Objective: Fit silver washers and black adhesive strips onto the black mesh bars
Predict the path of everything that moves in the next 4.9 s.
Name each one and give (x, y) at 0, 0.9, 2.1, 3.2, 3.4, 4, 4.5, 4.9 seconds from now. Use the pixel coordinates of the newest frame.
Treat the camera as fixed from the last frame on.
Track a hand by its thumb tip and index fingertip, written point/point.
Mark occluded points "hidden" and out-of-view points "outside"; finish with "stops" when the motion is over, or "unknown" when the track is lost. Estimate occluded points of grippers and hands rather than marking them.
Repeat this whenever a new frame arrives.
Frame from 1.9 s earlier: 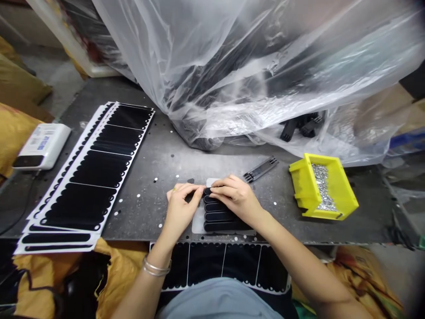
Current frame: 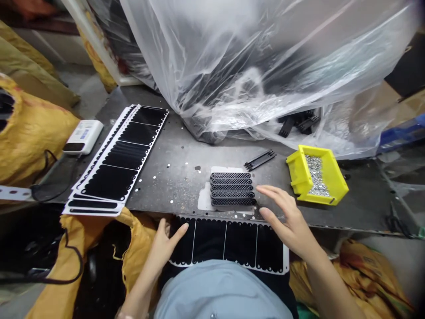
sheet of black adhesive strips: (224, 242) (233, 237) stops
nearly empty white backing sheet: hidden (297, 241) (241, 236) (241, 230) (243, 232) (240, 232) (233, 225) (239, 227)
black adhesive strip: hidden hidden (268, 235) (230, 202) stops
black adhesive strip: hidden hidden (218, 234) (218, 234) (218, 234) (268, 244) (219, 193) (230, 193)
left hand: (184, 227)/(178, 222) (206, 251)/(183, 196) (214, 221)/(213, 220) (213, 199)/(210, 206) (213, 201)/(208, 204) (208, 201)/(202, 197) (210, 193)/(211, 195) (212, 192)/(209, 199)
right hand: (258, 210)/(255, 189) (299, 236)/(286, 230) (263, 219)/(261, 212) (249, 202)/(243, 200) (252, 205)/(244, 198) (255, 231)/(247, 223) (221, 196)/(216, 196) (242, 195)/(239, 193)

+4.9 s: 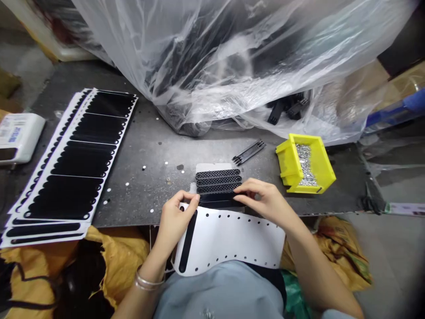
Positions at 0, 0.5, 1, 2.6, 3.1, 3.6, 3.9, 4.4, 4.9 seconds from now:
nearly empty white backing sheet: (229, 237) (231, 234) (224, 235) (276, 237) (291, 237) (304, 236) (312, 236) stops
black adhesive strip: (188, 241) (188, 241) hidden hidden (274, 268) (251, 216) (216, 196) (203, 182) (216, 181)
left hand: (197, 197)/(195, 203) (198, 197)/(193, 194) (192, 194)/(189, 192) (235, 259)/(257, 248) (266, 291)/(275, 288) (241, 251)/(242, 218) (212, 219)/(212, 192) (193, 182)/(195, 185) (195, 181)/(194, 187)
right hand: (231, 197)/(228, 194) (232, 203)/(228, 197) (229, 214)/(224, 206) (245, 238)/(246, 249) unknown

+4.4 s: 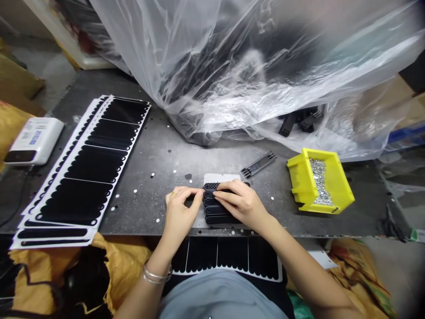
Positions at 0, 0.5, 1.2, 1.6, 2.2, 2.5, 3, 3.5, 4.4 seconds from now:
sheet of black adhesive strips: (218, 254) (218, 254) (226, 257) (202, 244) (208, 234) (218, 248) stops
black adhesive strip: (212, 194) (225, 193) (228, 193) (228, 193) (228, 193) (228, 193) (228, 193) (228, 193) hidden
black adhesive strip: hidden hidden hidden hidden (324, 246) (230, 192) (214, 187) (224, 184) hidden
left hand: (202, 192)/(204, 196) (204, 192)/(203, 198) (221, 253)/(228, 236) (264, 261)/(269, 241) (274, 223)/(278, 215) (220, 198)/(222, 195) (204, 183)/(206, 186) (205, 183)/(204, 187) unknown
right hand: (218, 198)/(211, 195) (245, 192)/(241, 192) (278, 254)/(271, 242) (285, 255)/(282, 252) (365, 257)/(363, 255) (248, 197)/(240, 186) (216, 190)/(211, 189) (247, 184)/(241, 183) (284, 199)/(271, 191)

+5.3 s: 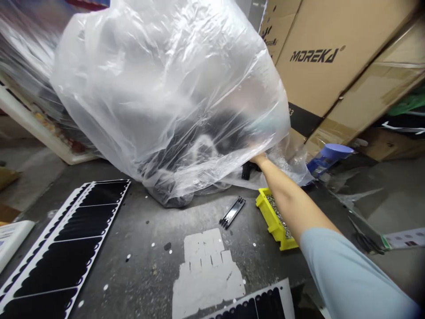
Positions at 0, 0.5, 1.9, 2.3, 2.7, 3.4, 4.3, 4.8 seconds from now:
set of black mesh bars: hidden hidden (210, 293) (221, 304) (206, 311) (219, 291) (220, 283) (221, 277)
black slotted plastic holder: hidden hidden (212, 267) (212, 267) (212, 267) (231, 247) (208, 243) hidden
right hand: (241, 149)/(244, 144) (234, 167)/(236, 161) (234, 307)/(230, 296) (231, 315)/(234, 263) (217, 311)/(198, 287) (246, 258)/(236, 242) (210, 248)/(207, 238) (253, 230)/(241, 224)

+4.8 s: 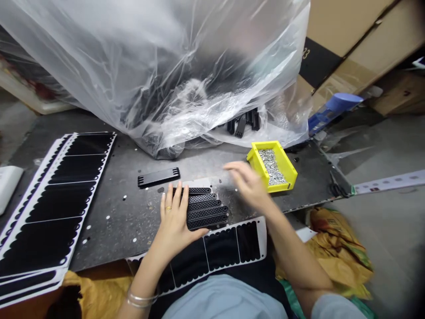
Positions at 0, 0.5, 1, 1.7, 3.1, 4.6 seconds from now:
pinch of silver washers: hidden (271, 167) (245, 180) (201, 202) stops
left hand: (204, 225)/(190, 185) (207, 222)/(196, 183) (204, 224)/(190, 184) (191, 207)/(193, 197) (176, 210)/(180, 194) (175, 214)/(182, 203)
right hand: (237, 173)/(226, 170) (267, 168)/(266, 169) (199, 203)/(189, 199) (205, 195)/(205, 195) (217, 199)/(212, 191) (219, 197)/(216, 197)

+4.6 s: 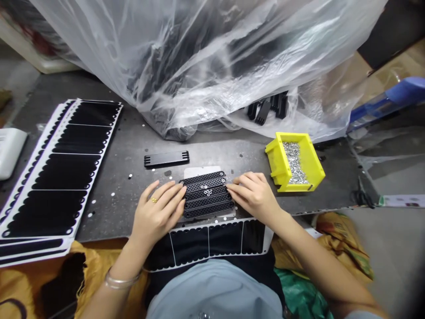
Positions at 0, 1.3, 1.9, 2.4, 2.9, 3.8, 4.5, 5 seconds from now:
left hand: (181, 201)/(189, 191) (184, 201)/(188, 200) (192, 215)/(189, 202) (193, 215)/(190, 202) (204, 196)/(207, 195) (188, 219)/(191, 211) (191, 221)/(191, 209) (282, 247)/(277, 212)
right hand: (230, 189)/(226, 189) (234, 202)/(231, 200) (235, 203)/(231, 199) (233, 205)/(231, 203) (217, 193)/(218, 194) (208, 197)/(210, 198) (203, 217)/(194, 213) unknown

